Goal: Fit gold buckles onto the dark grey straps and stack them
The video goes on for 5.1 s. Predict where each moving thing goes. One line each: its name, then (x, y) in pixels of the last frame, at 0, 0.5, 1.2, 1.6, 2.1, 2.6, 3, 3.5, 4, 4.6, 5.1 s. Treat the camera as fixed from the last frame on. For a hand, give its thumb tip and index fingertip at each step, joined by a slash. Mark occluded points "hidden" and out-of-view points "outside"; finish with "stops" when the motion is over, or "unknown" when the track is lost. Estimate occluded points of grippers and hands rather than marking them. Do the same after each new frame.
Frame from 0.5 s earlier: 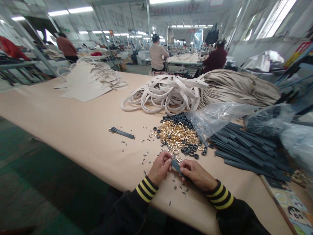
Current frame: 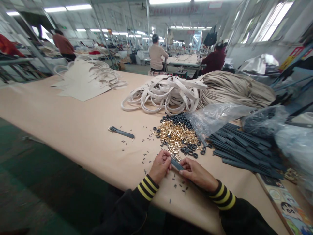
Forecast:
dark grey strap: (180, 168) (191, 189) (180, 165) (178, 168) (180, 163) (184, 159) (184, 156) (181, 160) (181, 167) (181, 167) (183, 158)
small dark keeper loop: hidden hidden hidden hidden hidden hidden (170, 149) (176, 157) (179, 165) (179, 166) hidden
left hand: (172, 157)/(170, 157) (173, 158)/(172, 158) (175, 157)/(173, 160) (175, 159)/(174, 161) (178, 166)/(181, 168) (165, 146)/(168, 146) (171, 149)/(171, 149) (176, 157)/(174, 159) (179, 167)/(175, 166) (179, 166)/(177, 173) (170, 154)/(174, 153)
right hand: (181, 173)/(180, 169) (188, 178)/(182, 177) (183, 166)/(182, 173) (179, 170)/(178, 173) (180, 166)/(181, 164) (184, 163)/(187, 167) (186, 159)/(186, 165) (185, 162)/(186, 170) (185, 169)/(190, 176) (181, 170)/(180, 170) (188, 163)/(187, 169)

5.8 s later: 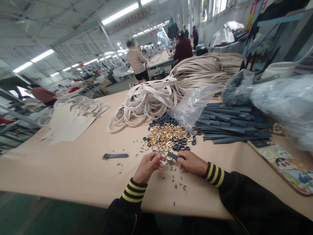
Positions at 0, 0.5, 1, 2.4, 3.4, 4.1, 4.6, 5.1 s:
dark grey strap: (174, 157) (175, 156) (176, 156) (168, 165) (167, 164) (166, 165) (166, 165) (172, 169)
gold buckle: (163, 161) (171, 165) (171, 166) (173, 169) (172, 168) (173, 168) (173, 168) hidden
left hand: (162, 155)/(162, 159) (171, 160)/(170, 164) (170, 165)/(170, 162) (172, 166)/(170, 166) (171, 165)/(172, 164) (172, 165)/(171, 164) (171, 165)/(172, 165) (174, 169)/(174, 171)
right hand: (179, 160)/(178, 164) (174, 165)/(174, 165) (175, 166)/(176, 165) (173, 169)/(175, 169) (176, 165)/(176, 167) (174, 168)/(177, 164) (173, 169)/(177, 172) (175, 168)/(178, 170)

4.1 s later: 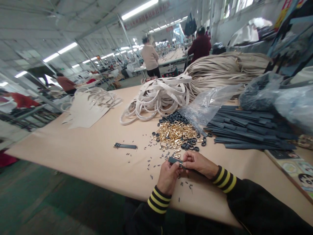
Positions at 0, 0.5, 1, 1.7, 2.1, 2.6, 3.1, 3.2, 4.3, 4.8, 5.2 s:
dark grey strap: (175, 161) (174, 161) (180, 166) (178, 174) (178, 177) (181, 170) (182, 173) (183, 172) (184, 167) (185, 166) (190, 164)
gold buckle: (181, 165) (181, 165) hidden hidden hidden (176, 168) (176, 170) (177, 170) (175, 167) stops
left hand: (180, 161)/(179, 161) (180, 162)/(180, 162) (182, 166)/(183, 168) (184, 171)/(183, 168) (181, 172)/(180, 174) (178, 164)/(175, 169) (181, 172)/(179, 173) (182, 172)/(179, 172) (177, 165)/(177, 170) (177, 165)/(177, 170) (180, 168)/(179, 170)
right hand: (182, 165)/(185, 162) (181, 166)/(185, 170) (182, 166)/(186, 168) (182, 175)/(189, 173) (181, 177)/(186, 183) (181, 173)/(185, 180) (183, 176)/(188, 182) (185, 175)/(189, 181) (184, 165)/(187, 168) stops

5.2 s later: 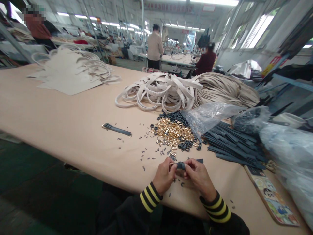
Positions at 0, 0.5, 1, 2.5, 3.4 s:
dark grey strap: (188, 164) (188, 164) (186, 165) (187, 166) (186, 172)
gold buckle: (174, 164) (173, 165) (171, 166) stops
right hand: (182, 164)/(183, 167) (183, 165)/(184, 166) (180, 168)/(180, 167) (186, 165)/(182, 165) (182, 176)/(177, 170)

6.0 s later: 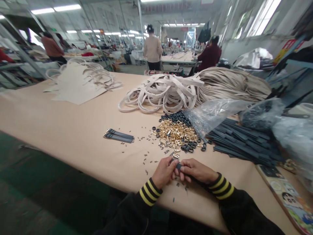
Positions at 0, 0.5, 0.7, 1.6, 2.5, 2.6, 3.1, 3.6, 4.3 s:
left hand: (179, 159)/(177, 168) (177, 156)/(176, 163) (177, 158)/(175, 159) (179, 165)/(181, 167) (179, 168)/(180, 172) (178, 170)/(180, 173) (179, 170)/(176, 172) (174, 160)/(174, 165) (171, 157)/(172, 168)
right hand: (180, 168)/(180, 174) (184, 166)/(182, 168) (184, 167)/(182, 168) (182, 168)/(180, 170) (183, 169)/(180, 171) (183, 170)/(180, 172) (184, 173)/(182, 175) (184, 168)/(181, 169) (184, 170)/(181, 173)

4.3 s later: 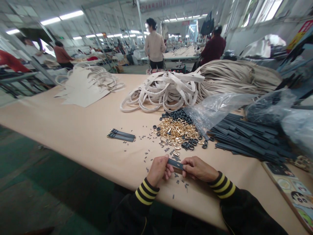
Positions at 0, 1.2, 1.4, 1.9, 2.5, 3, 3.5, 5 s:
dark grey strap: (177, 165) (186, 180) (188, 181) (194, 180) (194, 182) (195, 180) (211, 166) (195, 144)
left hand: (170, 155)/(172, 166) (169, 151)/(168, 156) (169, 151)/(168, 156) (170, 158)/(171, 156) (171, 160)/(173, 154) (174, 156)/(171, 160) (184, 146)/(186, 147) (187, 148)/(190, 148)
right hand: (183, 168)/(181, 171) (181, 174)/(182, 180) (179, 170)/(180, 176) (178, 166)/(182, 169) (179, 165)/(182, 168) (179, 165)/(179, 172) (197, 146)/(195, 149) (197, 147)/(199, 155)

